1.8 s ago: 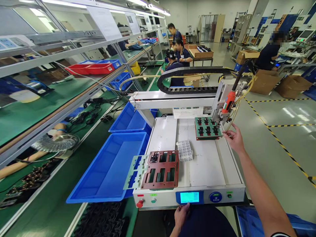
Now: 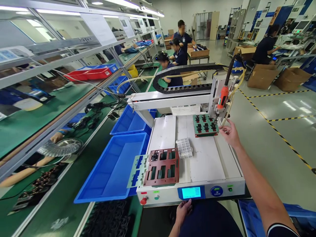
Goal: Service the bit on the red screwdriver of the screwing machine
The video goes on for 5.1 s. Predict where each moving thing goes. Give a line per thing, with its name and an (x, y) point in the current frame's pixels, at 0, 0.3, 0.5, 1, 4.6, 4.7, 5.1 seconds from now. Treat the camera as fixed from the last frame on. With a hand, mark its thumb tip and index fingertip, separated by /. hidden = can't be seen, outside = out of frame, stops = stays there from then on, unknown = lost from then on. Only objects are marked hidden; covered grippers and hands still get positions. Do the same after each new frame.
yellowish screw feed tube: (229, 109) (230, 110) (229, 110) (230, 108) (200, 103) (196, 102) (188, 104)
right hand: (221, 130)/(227, 120) (221, 131)/(228, 120) (220, 130)/(227, 119) (219, 129)/(226, 119) (189, 122)/(193, 113) (186, 121)/(191, 113) (178, 122)/(183, 114)

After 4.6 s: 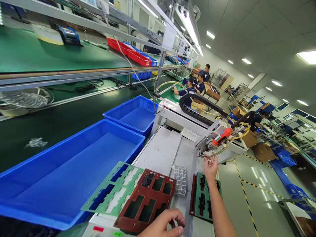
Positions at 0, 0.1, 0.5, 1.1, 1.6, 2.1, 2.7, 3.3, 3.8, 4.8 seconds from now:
yellowish screw feed tube: (225, 148) (223, 146) (215, 143) (204, 138) (185, 140) (168, 131) (175, 123) (178, 126) stops
left hand: (185, 231)/(185, 230) (184, 226)/(186, 225) (177, 207)/(176, 211) (180, 150)/(180, 152) (153, 151)/(159, 152) (138, 145)/(148, 146) (153, 139)/(154, 134) (155, 136)/(156, 135) stops
right hand: (206, 158)/(212, 152) (204, 157)/(210, 151) (196, 153)/(203, 148) (182, 148)/(191, 148) (160, 148)/(174, 146) unknown

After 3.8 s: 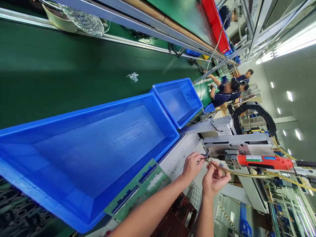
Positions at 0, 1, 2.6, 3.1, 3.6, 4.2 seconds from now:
yellowish screw feed tube: (242, 174) (241, 174) (275, 185) stops
small black plastic part: (176, 205) (176, 205) (176, 205) outside outside outside
right hand: (211, 164)/(222, 169) (211, 163)/(216, 163) outside outside/(204, 231) outside outside

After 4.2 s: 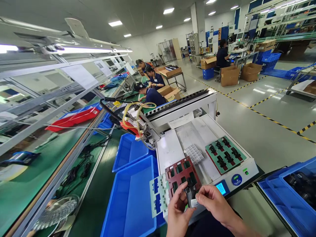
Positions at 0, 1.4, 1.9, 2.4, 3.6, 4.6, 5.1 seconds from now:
yellowish screw feed tube: (138, 122) (138, 122) (136, 123) (135, 119) (133, 118) stops
small black plastic part: (191, 196) (181, 219) hidden hidden hidden hidden hidden
left hand: (196, 204)/(185, 184) (183, 231)/(180, 209) (150, 150)/(149, 148) stops
right hand: (196, 194)/(201, 202) (180, 220)/(183, 220) unknown

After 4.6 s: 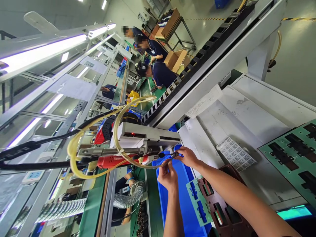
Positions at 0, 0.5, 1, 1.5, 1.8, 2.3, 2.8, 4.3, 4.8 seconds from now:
yellowish screw feed tube: (116, 137) (116, 137) (115, 135) (114, 137) (115, 136) (116, 138) (116, 135) (106, 141) (100, 138)
left hand: (170, 161)/(168, 160) (170, 161)/(168, 160) (170, 161)/(169, 160) (170, 161)/(170, 160) (171, 161)/(170, 160) (172, 160)/(170, 159) (167, 162)/(165, 161) (125, 160)/(127, 163) (126, 158)/(131, 160)
right hand: (173, 158)/(175, 154) (174, 158)/(175, 154) (174, 159)/(175, 155) (174, 158)/(176, 155) (174, 158)/(176, 155) (174, 157)/(176, 155) (174, 159)/(176, 156) (175, 157)/(175, 156) (122, 131)/(134, 142)

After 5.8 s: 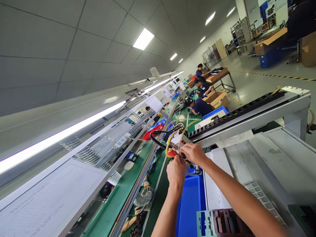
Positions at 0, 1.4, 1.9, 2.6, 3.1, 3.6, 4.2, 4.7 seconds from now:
yellowish screw feed tube: (180, 144) (172, 149) (172, 149) (171, 149) (163, 157) (160, 155) (161, 152) (164, 151)
left hand: (180, 156)/(180, 162) (194, 175)/(194, 175) (194, 174)/(194, 175) (196, 177)/(196, 176) (195, 177)/(194, 176) (196, 177)/(194, 175) (195, 174)/(194, 174) (195, 173)/(195, 174)
right hand: (181, 151)/(179, 153) (199, 175)/(197, 172) stops

